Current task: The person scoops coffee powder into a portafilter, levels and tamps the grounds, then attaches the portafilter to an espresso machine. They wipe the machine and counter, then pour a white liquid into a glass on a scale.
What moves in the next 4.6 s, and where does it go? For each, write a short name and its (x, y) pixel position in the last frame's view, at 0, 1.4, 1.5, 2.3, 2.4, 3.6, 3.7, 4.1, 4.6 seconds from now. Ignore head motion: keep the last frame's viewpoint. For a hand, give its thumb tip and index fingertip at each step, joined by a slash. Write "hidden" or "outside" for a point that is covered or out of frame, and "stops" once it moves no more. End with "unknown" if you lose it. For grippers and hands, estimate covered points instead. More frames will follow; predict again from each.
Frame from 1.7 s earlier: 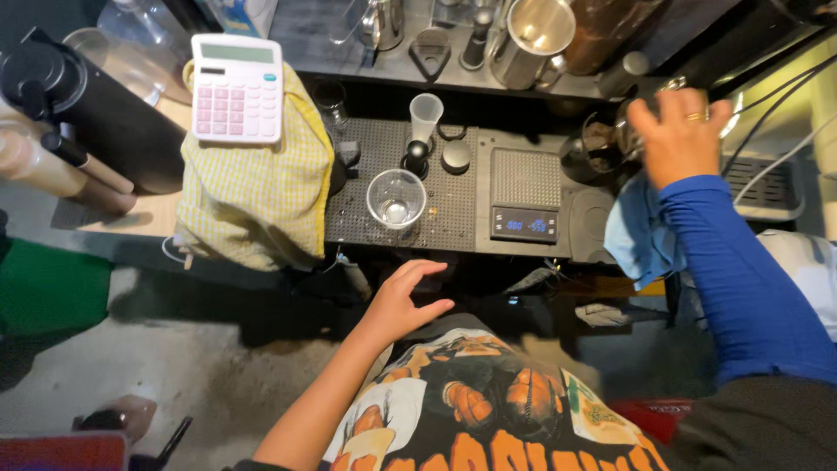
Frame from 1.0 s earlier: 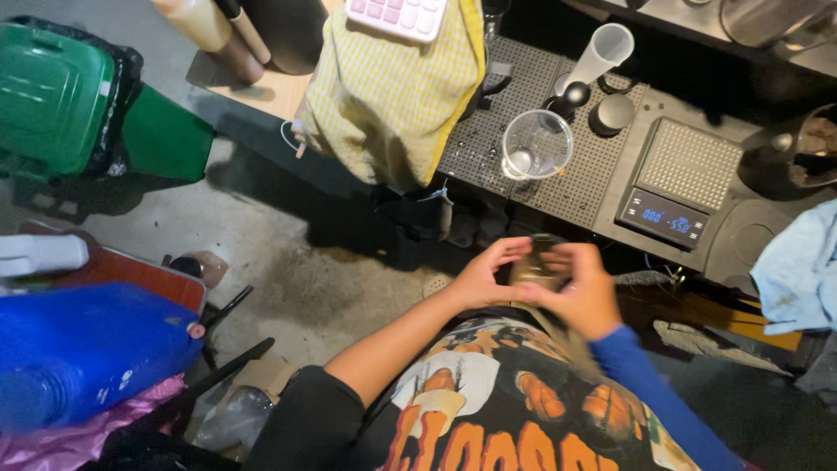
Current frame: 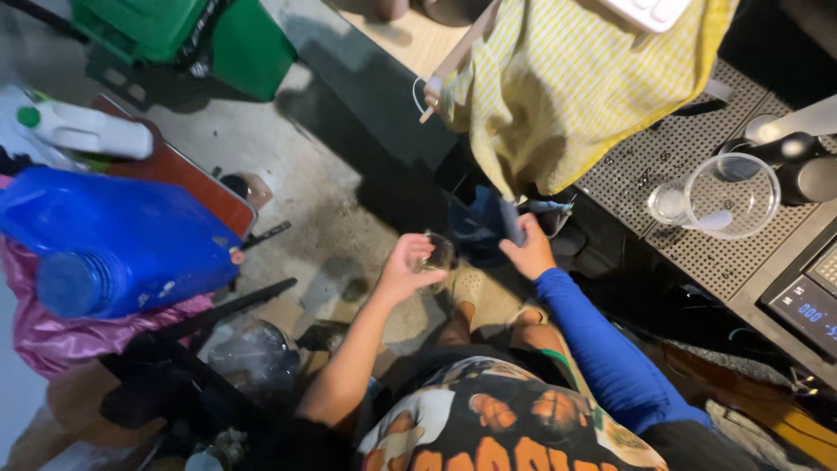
small clear measuring glass: (433, 259) (449, 258) (448, 263) (479, 256) (480, 251) (525, 293) (511, 280) (471, 248) (481, 248)
gray cloth: (489, 220) (494, 244) (496, 243) (500, 239) (502, 240) (536, 236) (532, 233) (487, 215) (508, 225)
left hand: (442, 275)/(427, 239) (447, 250)/(467, 234) (456, 252)/(467, 235) (472, 213)/(510, 226) (480, 213)/(507, 225) (542, 322)/(527, 263) (529, 306)/(514, 244) (488, 276)/(468, 226) (489, 292)/(526, 251)
right hand: (498, 236)/(515, 225) (521, 262)/(510, 263) (523, 266)/(507, 268) (514, 215)/(513, 233) (517, 218)/(518, 232) (515, 236)/(494, 230) (509, 236)/(494, 222) (497, 240)/(493, 230) (506, 274)/(474, 245)

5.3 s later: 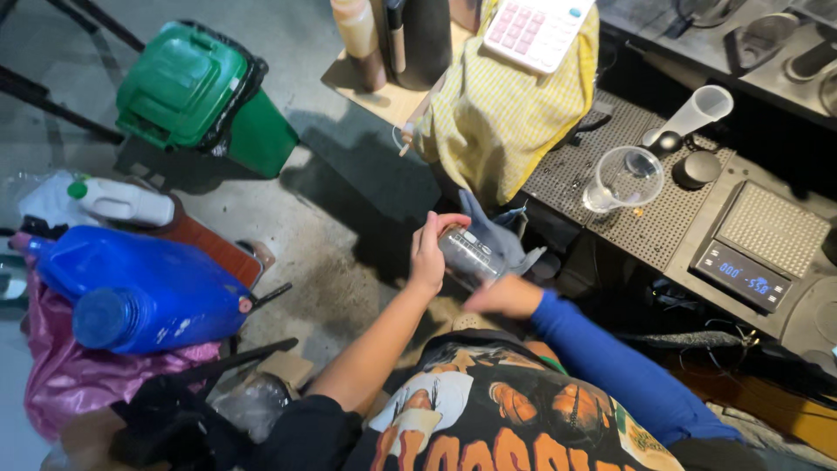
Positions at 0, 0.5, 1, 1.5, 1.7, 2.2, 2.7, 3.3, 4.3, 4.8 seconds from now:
small clear measuring glass: (471, 258) (472, 262) (476, 250) (478, 255) (481, 256) (462, 259) (396, 256) (805, 388) hidden hidden
gray cloth: (498, 239) (508, 229) (510, 229) (512, 230) (478, 264) (467, 253) (479, 245) hidden hidden hidden
left hand: (432, 214)/(467, 222) (439, 211)/(474, 227) (436, 207)/(475, 213) (448, 208)/(479, 221) (452, 217)/(476, 218) (457, 250)/(459, 235) (369, 227)/(392, 217) (707, 326)/(727, 299) (783, 382)/(781, 374) (798, 398)/(795, 391)
right hand: (459, 308)/(447, 253) (469, 303)/(454, 262) (467, 303)/(452, 252) (473, 296)/(460, 246) (516, 237)/(462, 242) (521, 221)/(447, 244) (454, 267)/(455, 268) (756, 389)/outside outside outside

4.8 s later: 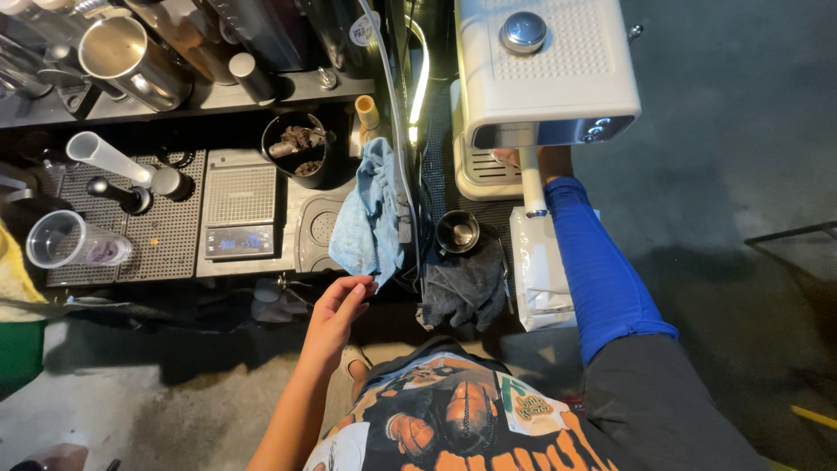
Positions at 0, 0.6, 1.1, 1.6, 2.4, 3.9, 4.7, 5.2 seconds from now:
clear plastic cup: (75, 242) (75, 242) (75, 242) (75, 242) (255, 167) (210, 174) stops
squeeze bottle of white liquid: hidden hidden hidden hidden outside outside (148, 240) (172, 232)
left hand: (360, 289)/(369, 282) (369, 278)/(380, 272) (352, 279)/(360, 275) (272, 411)/(288, 424) (124, 317)/(141, 310) outside (175, 271)/(151, 226) (202, 253)/(169, 217)
right hand: (495, 156)/(514, 135) (609, 139)/(641, 108) unknown

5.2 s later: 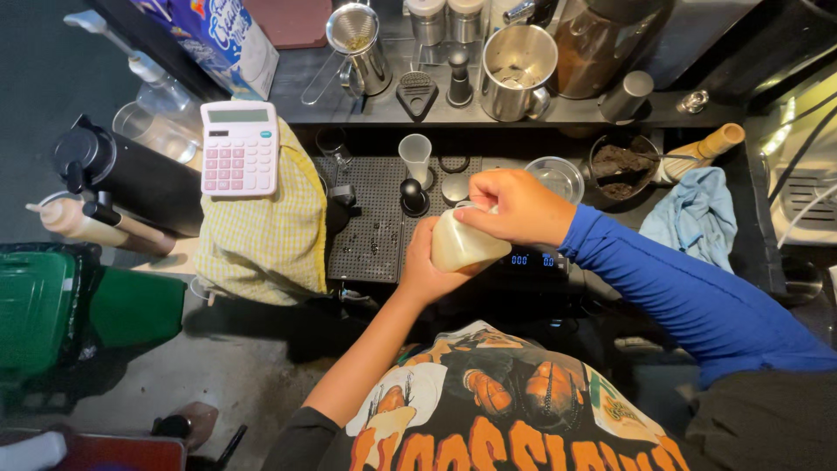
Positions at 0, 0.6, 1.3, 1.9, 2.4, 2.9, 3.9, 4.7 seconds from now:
squeeze bottle of white liquid: (466, 242) (478, 236) (475, 216) (460, 208) (459, 205) (459, 202) (458, 201) (489, 198)
left hand: (482, 266)/(450, 224) (485, 264)/(454, 207) (484, 244)/(468, 182) (472, 237)/(452, 178) (470, 235)/(451, 176) (473, 233)/(452, 175) (471, 231)/(449, 177) (495, 229)/(475, 162)
right hand: (460, 222)/(495, 211) (496, 209)/(515, 198) (544, 175)/(546, 168) (541, 171)/(542, 168) (541, 169)/(542, 167) (542, 167)/(544, 165) (540, 169)/(543, 168) (565, 154)/(567, 153)

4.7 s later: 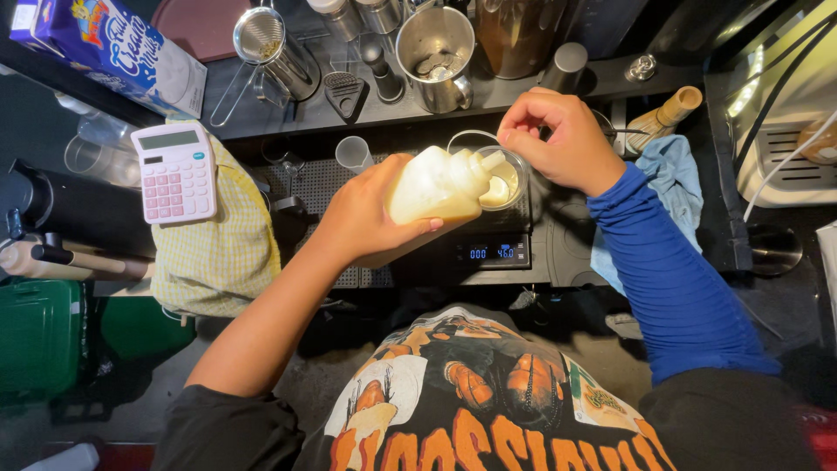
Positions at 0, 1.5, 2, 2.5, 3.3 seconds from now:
squeeze bottle of white liquid: (424, 196) (421, 205) (408, 213) (419, 202) (427, 211)
left hand: (438, 226)/(412, 157) (435, 234)/(409, 173) (430, 239)/(402, 182) (434, 230)/(406, 176) (437, 238)/(409, 180)
right hand: (503, 138)/(507, 137) (500, 147)/(503, 142) (489, 160)/(494, 158) (496, 148)/(497, 144) (491, 171)/(496, 159)

